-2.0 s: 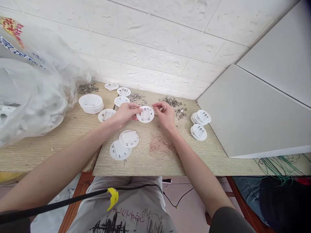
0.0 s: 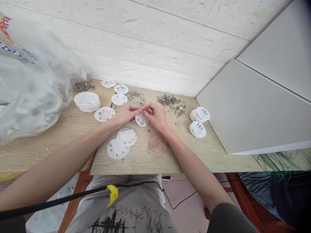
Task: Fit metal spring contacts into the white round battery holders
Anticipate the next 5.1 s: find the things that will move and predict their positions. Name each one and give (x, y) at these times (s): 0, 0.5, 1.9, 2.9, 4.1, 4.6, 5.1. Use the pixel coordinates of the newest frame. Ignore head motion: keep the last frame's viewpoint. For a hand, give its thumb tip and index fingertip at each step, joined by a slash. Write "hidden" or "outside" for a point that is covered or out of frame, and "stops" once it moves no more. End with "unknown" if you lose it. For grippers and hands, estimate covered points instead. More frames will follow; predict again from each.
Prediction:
white round battery holder: (142, 118) (141, 118) (144, 115) (141, 114) (147, 107) (144, 105) (144, 106)
thin wooden stick: (147, 109) (147, 111) (151, 105) (148, 106) (155, 105) stops
left hand: (144, 111)/(145, 112) (144, 111)/(145, 112) (147, 112)/(143, 110) (141, 115)/(142, 112) (147, 102)/(149, 106) (141, 93)/(149, 103) (141, 96)/(147, 104)
right hand: (144, 111)/(143, 111) (142, 111)/(144, 115) (143, 108)/(145, 109) (141, 108)/(142, 109) (147, 103)/(148, 104) stops

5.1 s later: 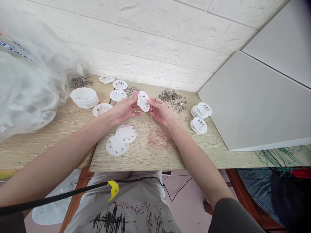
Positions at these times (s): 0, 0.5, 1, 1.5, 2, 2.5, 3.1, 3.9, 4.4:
left hand: (140, 91)/(146, 99) (139, 89)/(147, 98) (139, 92)/(146, 98) (139, 93)/(144, 99) (140, 95)/(146, 99) (141, 100)/(146, 100) stops
right hand: (146, 100)/(148, 101) (146, 99)/(149, 100) (146, 99)/(149, 101) (144, 101)/(147, 103) (144, 100)/(149, 100) (143, 100)/(149, 102) (152, 100)/(156, 97) (155, 103)/(154, 101) (156, 103)/(155, 105)

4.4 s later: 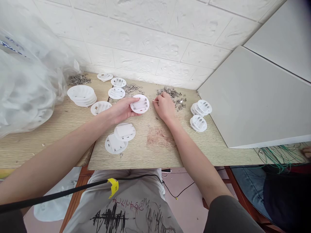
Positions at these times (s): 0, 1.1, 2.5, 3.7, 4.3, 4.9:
white round battery holder: (139, 104) (138, 105) (133, 103) (134, 105) stops
small metal spring contact: hidden (147, 98) (143, 100) (144, 101) stops
left hand: (141, 99)/(145, 99) (143, 98)/(142, 102) (142, 99)/(138, 100) (143, 104)/(139, 101) stops
right hand: (155, 100)/(154, 102) (149, 95)/(148, 100) (145, 100)/(141, 102) (145, 102)/(143, 106) stops

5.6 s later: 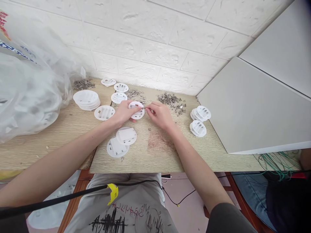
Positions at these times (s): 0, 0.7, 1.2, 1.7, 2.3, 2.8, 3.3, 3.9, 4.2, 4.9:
white round battery holder: (136, 111) (135, 110) (138, 109) (142, 108) (142, 109) (136, 109) stops
left hand: (144, 108)/(142, 108) (146, 110)/(141, 109) (145, 112)/(144, 106) (147, 114)/(147, 104) (147, 114)/(146, 105) (144, 109)/(141, 107) stops

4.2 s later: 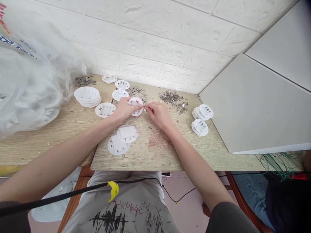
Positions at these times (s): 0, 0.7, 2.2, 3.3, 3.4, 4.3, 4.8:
right hand: (146, 107)/(143, 110) (146, 107)/(144, 109) (148, 108)/(148, 116) (146, 109)/(144, 112) stops

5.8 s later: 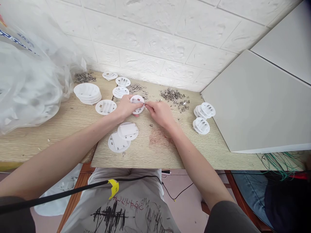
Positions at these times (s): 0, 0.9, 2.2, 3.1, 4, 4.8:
left hand: (146, 105)/(143, 103) (147, 104)/(143, 103) (141, 106)/(143, 104) stops

